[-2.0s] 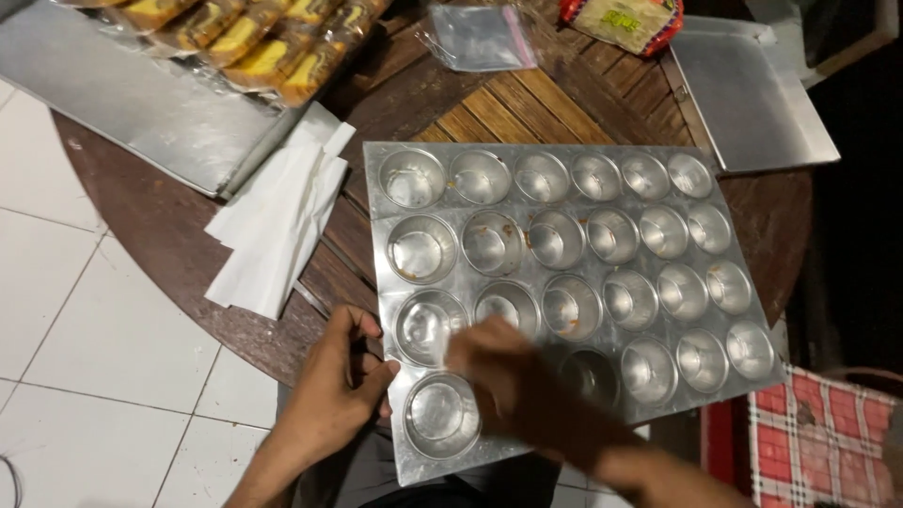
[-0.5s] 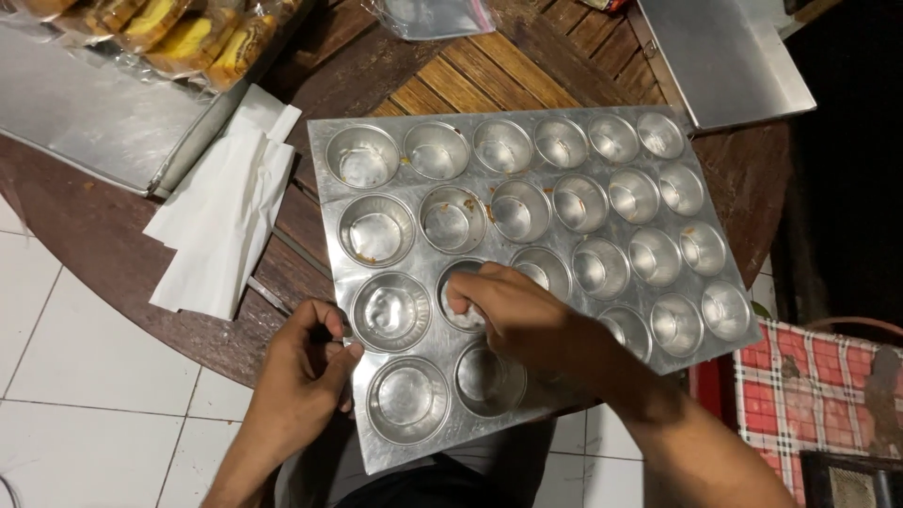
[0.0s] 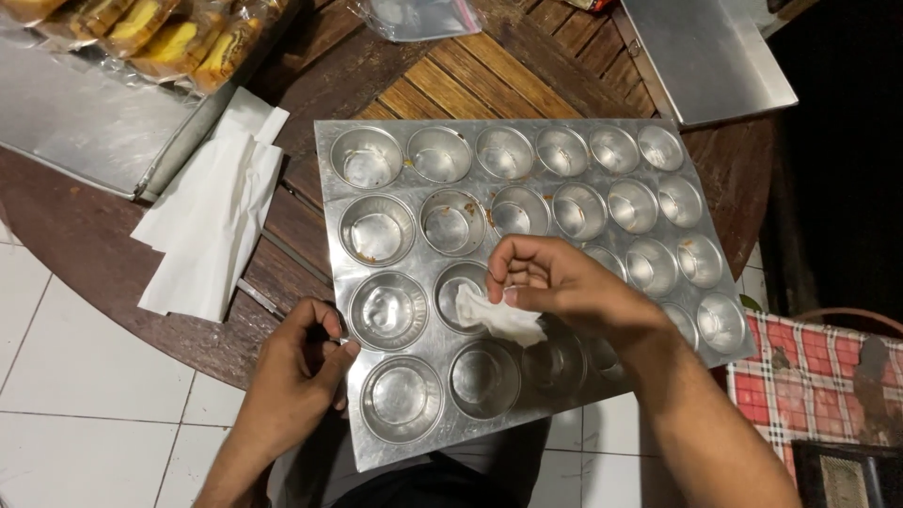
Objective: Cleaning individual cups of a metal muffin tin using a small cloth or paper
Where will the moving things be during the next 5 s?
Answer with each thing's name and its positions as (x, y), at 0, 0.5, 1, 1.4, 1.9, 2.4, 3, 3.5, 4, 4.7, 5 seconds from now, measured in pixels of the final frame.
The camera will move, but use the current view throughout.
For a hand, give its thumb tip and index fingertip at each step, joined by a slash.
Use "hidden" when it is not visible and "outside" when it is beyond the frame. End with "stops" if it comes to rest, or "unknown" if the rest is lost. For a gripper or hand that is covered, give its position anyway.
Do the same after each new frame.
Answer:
small crumpled white tissue: (499, 316) (486, 310) (473, 305) (480, 333) (504, 501) (499, 494) (475, 480) hidden hidden hidden hidden
long white paper towel sheet: (214, 229) (214, 229) (214, 229) (214, 229) (214, 229) (214, 229) (214, 229) (214, 229) (218, 225) (134, 370) (419, 429)
left hand: (356, 345)/(336, 344) (358, 346)/(352, 334) (362, 345)/(354, 335) (356, 347)/(348, 324) (474, 505)/outside outside (480, 495)/(457, 476) (409, 475)/(409, 482) (238, 299)/(210, 290) (74, 471)/(78, 452) outside
right hand: (501, 302)/(497, 285) (465, 347)/(463, 322) (468, 322)/(441, 301) (489, 347)/(483, 326) (522, 494)/(546, 469) (533, 490)/(550, 503) (483, 470)/(500, 466) (456, 396)/(460, 378) (421, 455)/(428, 439) outside (487, 382)/(495, 393)

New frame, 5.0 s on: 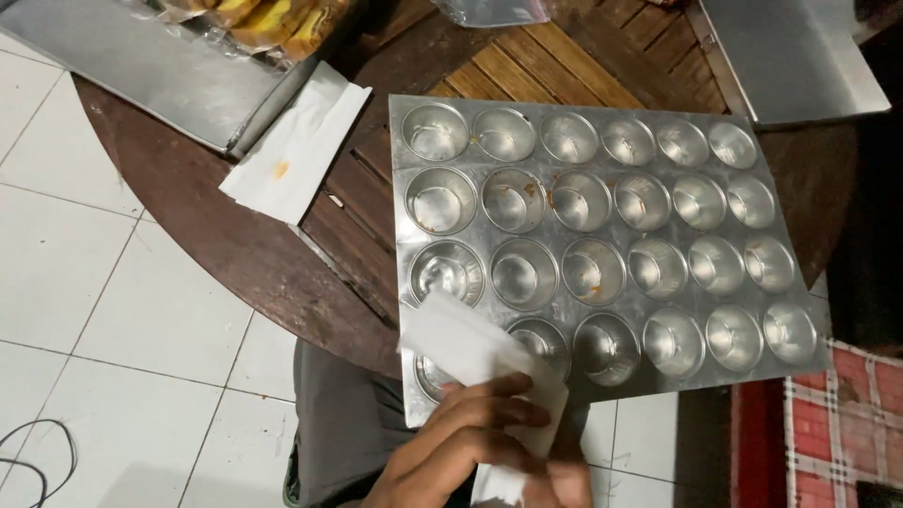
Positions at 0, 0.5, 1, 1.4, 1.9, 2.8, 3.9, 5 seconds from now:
long white paper towel sheet: (483, 381) (628, 318) (461, 384) (436, 390) (452, 382) (572, 247) (469, 248) (452, 232)
left hand: (514, 494)/(517, 483) (408, 372)/(404, 342) (441, 365)/(437, 356) (446, 377)/(427, 369) (428, 355)/(420, 357) (417, 342)/(408, 313) (421, 315)/(403, 262) (422, 315)/(389, 260)
right hand: (545, 354)/(552, 367) (702, 346)/(699, 346) (521, 408)/(508, 354) (473, 437)/(488, 389) (497, 388)/(498, 329) (561, 289)/(567, 285) (507, 237)/(513, 216) (455, 273)/(422, 253)

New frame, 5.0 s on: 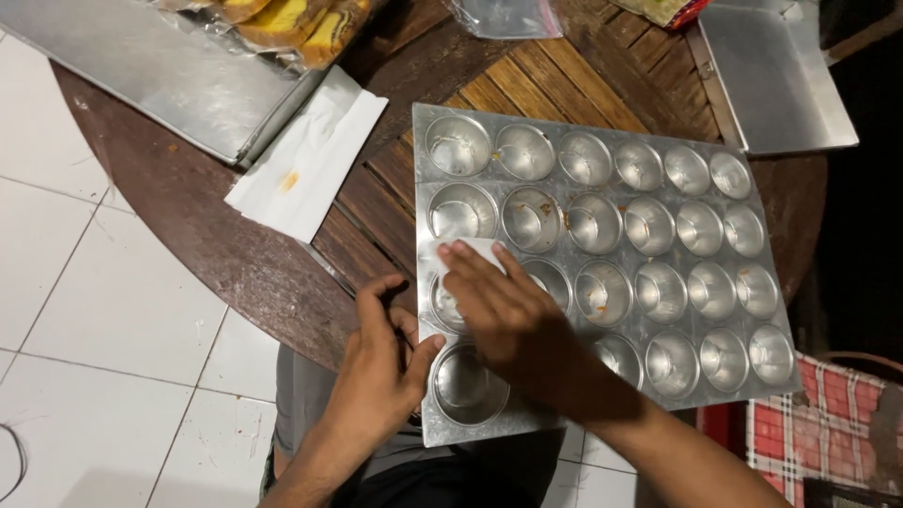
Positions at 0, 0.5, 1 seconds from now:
long white paper towel sheet: (473, 257) (505, 275) (567, 292)
left hand: (439, 339)/(405, 282) (442, 339)/(425, 299) (443, 336)/(424, 294)
right hand: (478, 300)/(443, 278) (485, 318)/(495, 265) (573, 346)/(567, 316)

